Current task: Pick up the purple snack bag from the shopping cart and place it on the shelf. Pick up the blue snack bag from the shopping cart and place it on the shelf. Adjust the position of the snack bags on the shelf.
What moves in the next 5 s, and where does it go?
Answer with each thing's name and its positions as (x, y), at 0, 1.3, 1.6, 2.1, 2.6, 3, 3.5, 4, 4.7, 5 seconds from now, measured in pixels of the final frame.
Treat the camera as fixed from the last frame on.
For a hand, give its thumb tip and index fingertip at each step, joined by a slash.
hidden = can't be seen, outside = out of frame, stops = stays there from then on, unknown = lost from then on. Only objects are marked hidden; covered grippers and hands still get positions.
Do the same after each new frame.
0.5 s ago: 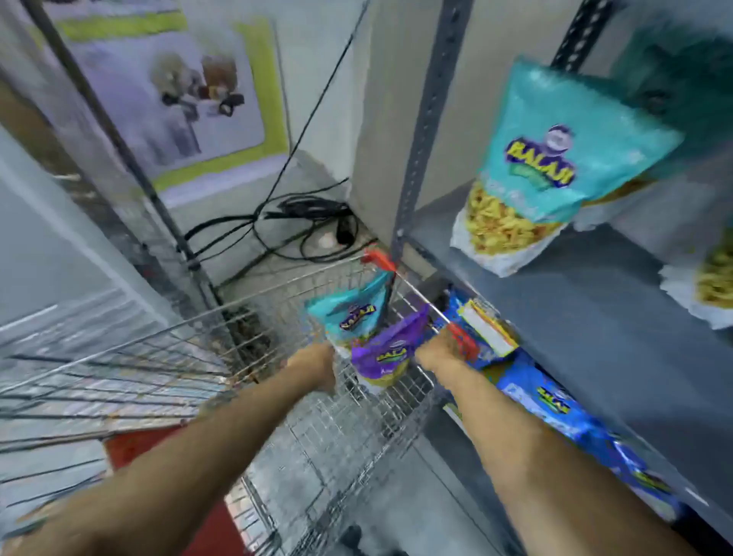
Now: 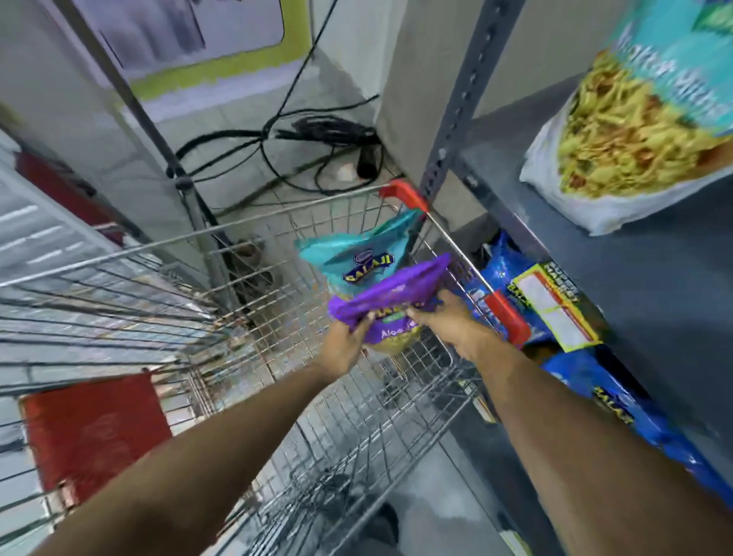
purple Aloo Sev snack bag: (389, 307) hidden outside outside stops
teal Balaji snack bag: (362, 261) (362, 261) (362, 261) (362, 261) (362, 261) (361, 264) (403, 267) outside outside outside
teal Balaji snack bag: (653, 109) (653, 109) (653, 109) (653, 109) (653, 109) (653, 109) (653, 109) (653, 109) (653, 109) (694, 49)

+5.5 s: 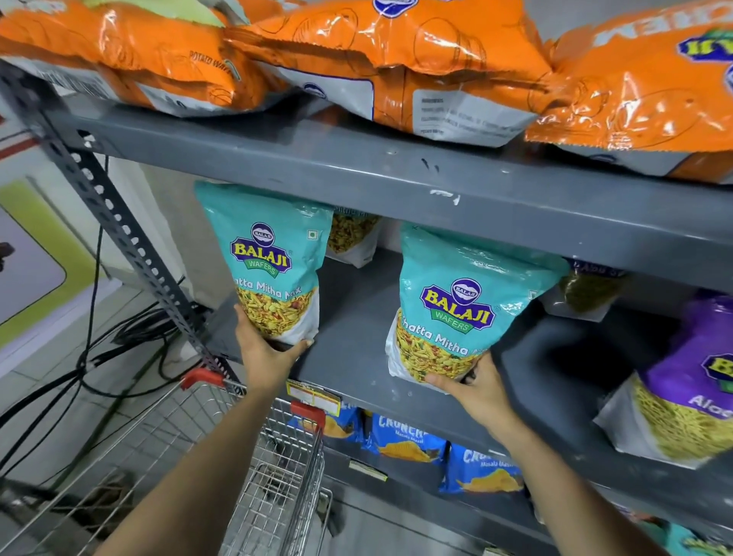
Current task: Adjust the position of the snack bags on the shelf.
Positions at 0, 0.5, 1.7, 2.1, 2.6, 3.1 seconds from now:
purple Aloo Sev snack bag: (685, 392) (685, 392) (685, 392) (690, 380) (629, 361) (627, 360)
teal Balaji snack bag: (268, 264) (267, 265) (351, 314) stops
left hand: (312, 341)/(242, 304) (309, 344)/(240, 305) (655, 474)/(587, 392) (695, 468)/(637, 396) (636, 447)/(585, 381) (631, 446)/(585, 384)
right hand: (427, 382)/(455, 341) (426, 381)/(455, 338) outside outside outside outside

